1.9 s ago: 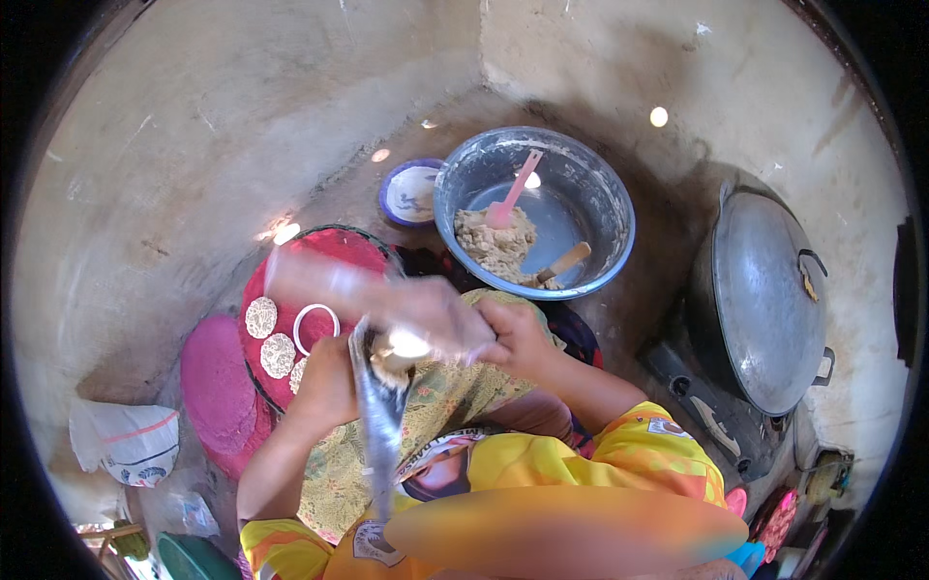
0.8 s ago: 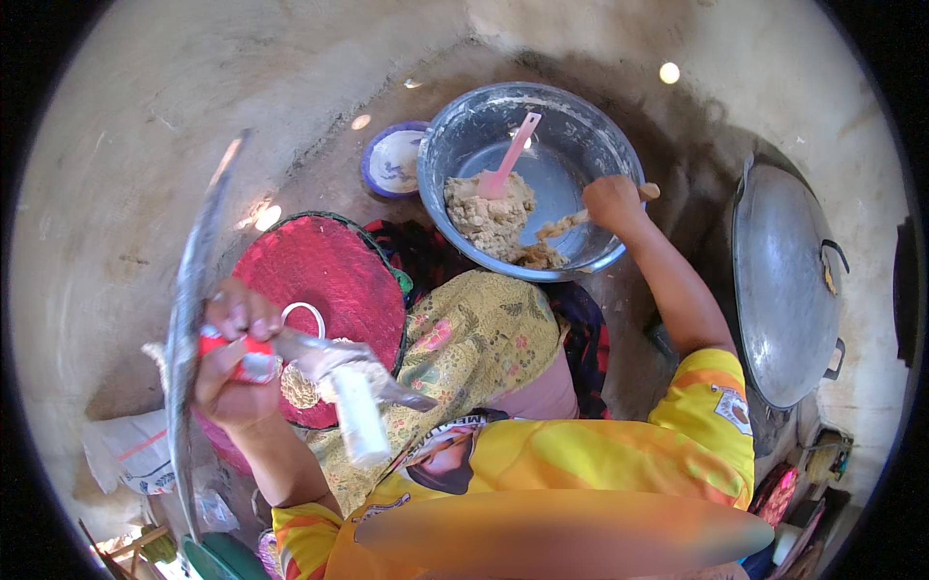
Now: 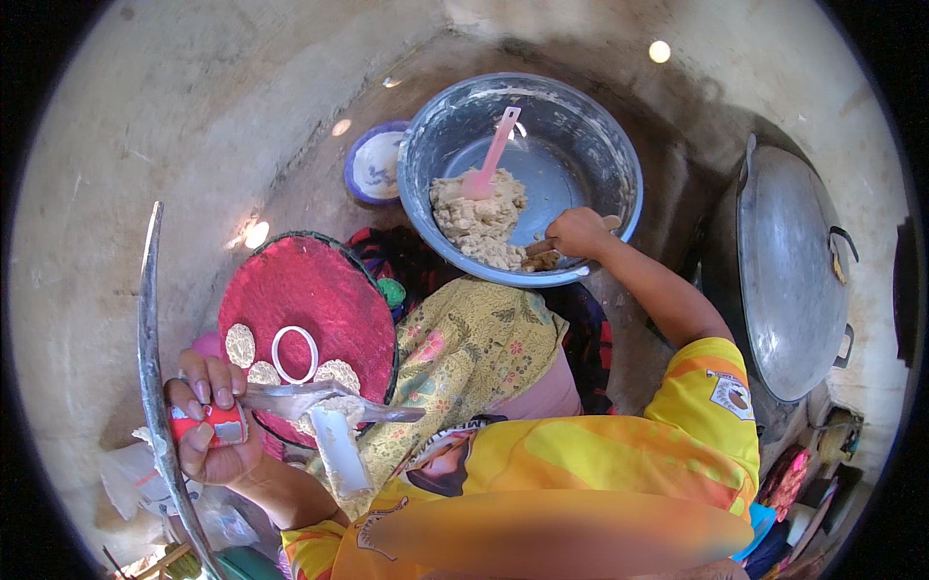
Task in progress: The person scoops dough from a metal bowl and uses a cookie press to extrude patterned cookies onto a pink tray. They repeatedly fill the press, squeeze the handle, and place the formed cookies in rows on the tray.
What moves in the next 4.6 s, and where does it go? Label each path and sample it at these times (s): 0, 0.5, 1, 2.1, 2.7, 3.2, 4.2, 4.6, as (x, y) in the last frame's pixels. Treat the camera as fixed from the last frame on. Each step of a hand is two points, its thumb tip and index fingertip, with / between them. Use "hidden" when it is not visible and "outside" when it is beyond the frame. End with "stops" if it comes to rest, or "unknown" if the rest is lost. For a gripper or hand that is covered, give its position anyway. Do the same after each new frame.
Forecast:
cookie press barrel with grey handles and red tube: (171, 423) (140, 466) (212, 407) (256, 381) (227, 382) (223, 395) (200, 487) (255, 397)
wooden-handled press plunger with white piston: (327, 413) (260, 481) (295, 480) (307, 453) (289, 447) (302, 468) (357, 498) (405, 367)
wooden spatula: (559, 241) (563, 193) (239, 389) (255, 432) (259, 378) (274, 352) (549, 247) (549, 247)
left hand: (203, 439)/(195, 416) (196, 475)/(159, 433) (258, 409)/(227, 361) (261, 379)/(235, 360) (227, 375)/(201, 361) (215, 374)/(200, 347) (211, 504)/(225, 477) (268, 392)/(231, 375)
right hand: (560, 245)/(556, 241) (590, 194)/(589, 181) (276, 366)/(262, 357) (277, 432)/(256, 424) (289, 375)/(270, 365) (297, 352)/(283, 339) (359, 377)/(349, 371) (370, 301)/(335, 299)

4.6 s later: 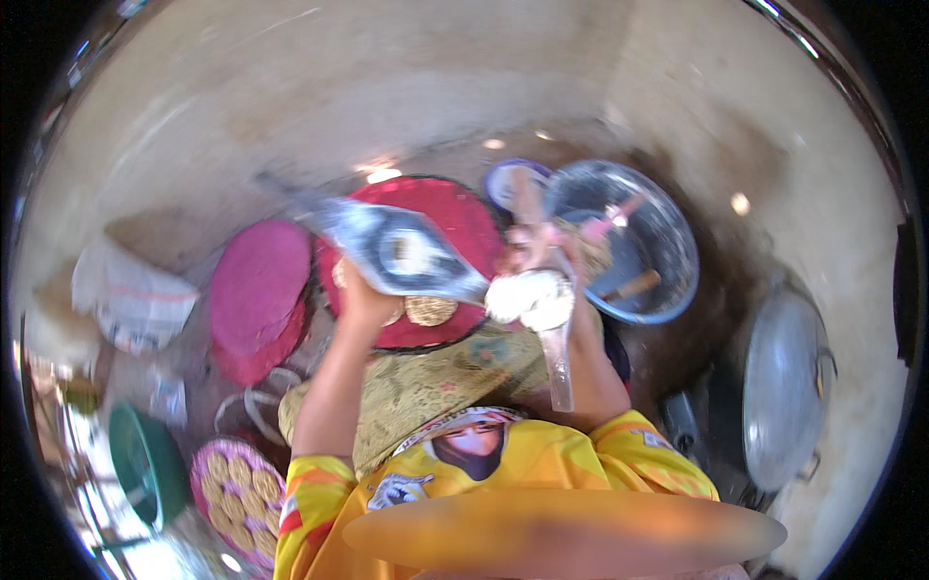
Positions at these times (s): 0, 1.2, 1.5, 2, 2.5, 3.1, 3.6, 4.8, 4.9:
cookie press barrel with grey handles and red tube: (399, 249) (332, 350) (318, 358) (341, 325) (472, 288) (438, 250) stops
wooden-handled press plunger with white piston: (537, 294) (320, 309) (303, 309) (366, 279) (523, 310) (466, 215) (444, 213) (455, 221) (454, 222)
left hand: (418, 252)/(393, 220) (346, 325)/(322, 296) (333, 322)/(307, 299) (361, 334)/(339, 298) (458, 297)/(440, 252) (446, 267)/(512, 263) (431, 260)/(464, 249) (456, 263)/(495, 266) (455, 264)/(496, 280)
right hand: (550, 234)/(518, 223) (434, 566)/(422, 548) (389, 579)/(391, 561) (460, 386)/(478, 391) (532, 238)/(499, 147) (415, 159)/(418, 165) (390, 173)/(410, 184) (380, 157)/(405, 181) (386, 143)/(401, 176)

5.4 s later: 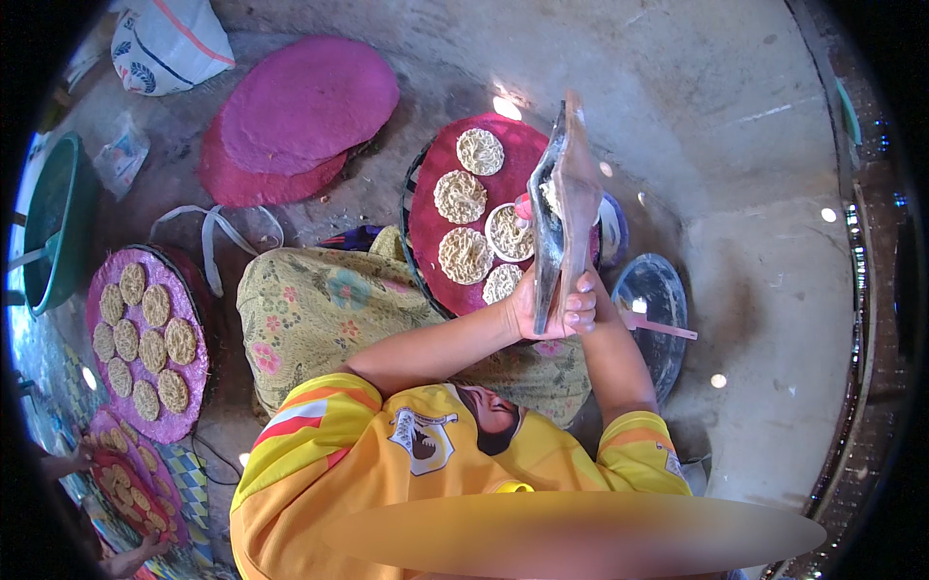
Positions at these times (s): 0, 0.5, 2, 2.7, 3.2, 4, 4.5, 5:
cookie press barrel with grey handles and red tube: (546, 210) (614, 253) (592, 309) (579, 286) (599, 298) (602, 282) (642, 388) (631, 376)
wooden-handled press plunger with white piston: (576, 196) (652, 277) (621, 309) (601, 287) (617, 304) (629, 284) (643, 407) (634, 394)
white ring mold: (509, 232) (512, 232) (563, 296) stops
left hand: (567, 258)/(580, 287) (596, 290)/(633, 356) (606, 349)/(617, 373) (594, 320)/(598, 343) (604, 336)/(604, 359) (606, 327)/(591, 361) (516, 357)/(516, 372) (418, 254)/(388, 230)
right hand: (536, 241)/(542, 218) (519, 253)/(533, 218) (621, 227)/(621, 214) (583, 197)/(587, 192) (614, 216)/(622, 208) (583, 319)/(583, 284) (715, 397)/(704, 376) (667, 378)/(669, 368)

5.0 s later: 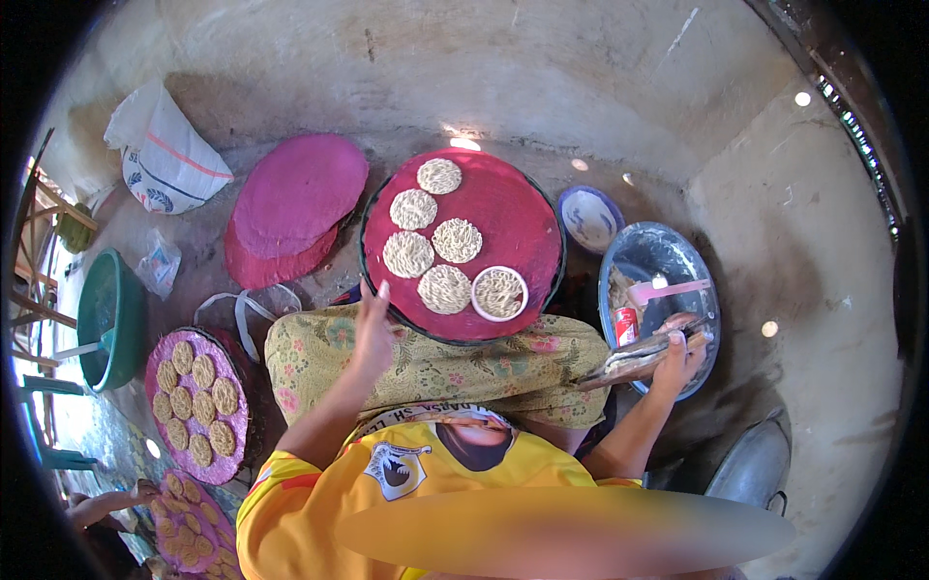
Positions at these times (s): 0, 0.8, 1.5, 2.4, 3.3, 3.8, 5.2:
cookie press barrel with grey handles and red tube: (633, 345) (615, 334) (456, 260) (339, 224) (216, 313) (221, 311) (363, 240)
wooden-handled press plunger with white piston: (643, 364) (630, 350) (457, 213) (461, 296) (278, 347) (283, 347) (371, 329)
wooden spatula: (656, 363) (656, 363) (656, 363) (656, 363) (656, 363) (656, 363) (677, 343)
left hand: (386, 285)/(370, 276) (501, 207)/(507, 163) (465, 245)/(458, 209) (369, 226)/(388, 184) (257, 320)/(240, 290) (261, 320)/(243, 281) (334, 212)/(370, 193)
right hand: (672, 334)/(676, 325) (675, 314)/(656, 299) (489, 296)/(513, 259) (502, 304)/(482, 355) (454, 231)/(470, 200) (461, 239)/(479, 200) (687, 356)/(688, 350)

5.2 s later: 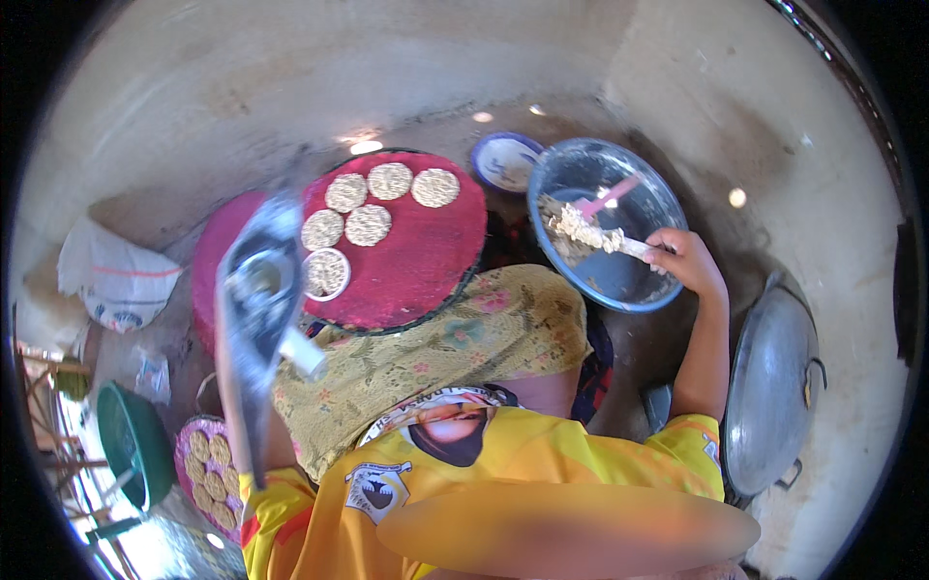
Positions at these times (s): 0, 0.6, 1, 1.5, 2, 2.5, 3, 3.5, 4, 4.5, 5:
cookie press barrel with grey handles and red tube: (261, 278) (330, 246) (296, 263) (320, 260) (341, 270) (260, 244) (206, 232) (196, 217) (222, 201) (273, 226) (261, 198)
wooden-handled press plunger with white piston: (299, 351) (336, 342) (316, 346) (325, 351) (309, 356) (291, 341) (307, 316) (326, 278) (368, 187) (371, 167) (370, 170)
wooden spatula: (631, 246) (379, 248) (405, 234) (391, 259) (406, 235) (402, 230) (385, 247) (420, 230) (457, 201) (444, 219) (442, 229)
left hand: (226, 267)/(254, 237) (332, 244)/(312, 230) (275, 233)/(293, 216) (312, 244)/(319, 228) (333, 265)/(331, 245) (264, 249)/(273, 240) (243, 229)/(247, 203) (230, 198)/(237, 170) (243, 161)/(224, 141) (304, 170)/(255, 161) (301, 155)/(260, 138)
right hand: (646, 256)/(646, 249) (402, 284)/(377, 243) (439, 257)/(427, 247) (417, 272)/(411, 258) (423, 236)/(419, 228) (445, 228)/(424, 214) (423, 234)/(399, 229) (466, 227)/(443, 215) (491, 219)/(481, 200) (466, 239)/(464, 224) (467, 249)/(456, 243)

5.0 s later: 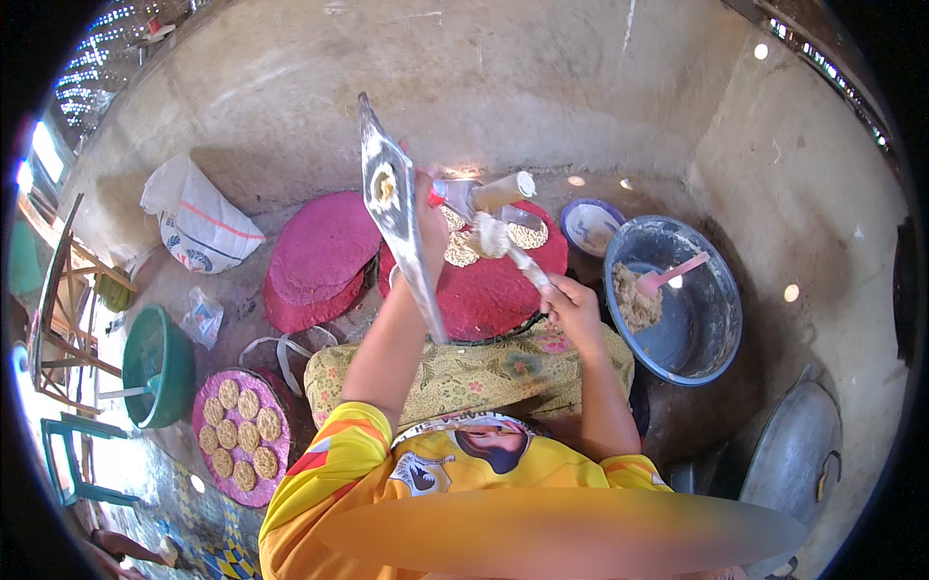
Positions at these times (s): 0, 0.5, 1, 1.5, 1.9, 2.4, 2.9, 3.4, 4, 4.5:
cookie press barrel with grey handles and red tube: (389, 191) (466, 144) (477, 194) (442, 177) (359, 179) (289, 239) (293, 318) (362, 306) (384, 312) (390, 317)
wooden-handled press plunger with white piston: (486, 197) (493, 232) (432, 278) (419, 266) (377, 276) (363, 324) (335, 363) (374, 377) hidden hidden
wooden spatula: (528, 267) (564, 163) (594, 232) (564, 188) (621, 189) (654, 347) hidden hidden hidden hidden
left hand: (434, 167)/(399, 142) (495, 139)/(488, 111) (483, 205)/(468, 181) (450, 177)/(440, 159) (349, 168)/(372, 153) (328, 261)/(335, 238) (326, 325)/(307, 288) (349, 289)/(370, 282) (394, 310)/(395, 282) (401, 312)/(404, 287)
right hand: (546, 289)/(538, 282) (599, 212)/(587, 172) (557, 244)/(539, 206) (582, 204)/(555, 168) (660, 217)/(643, 198) (564, 279)/(564, 270) (455, 294)/(458, 281) (431, 285)/(428, 273) (400, 337)/(384, 297) (398, 322)/(392, 296)

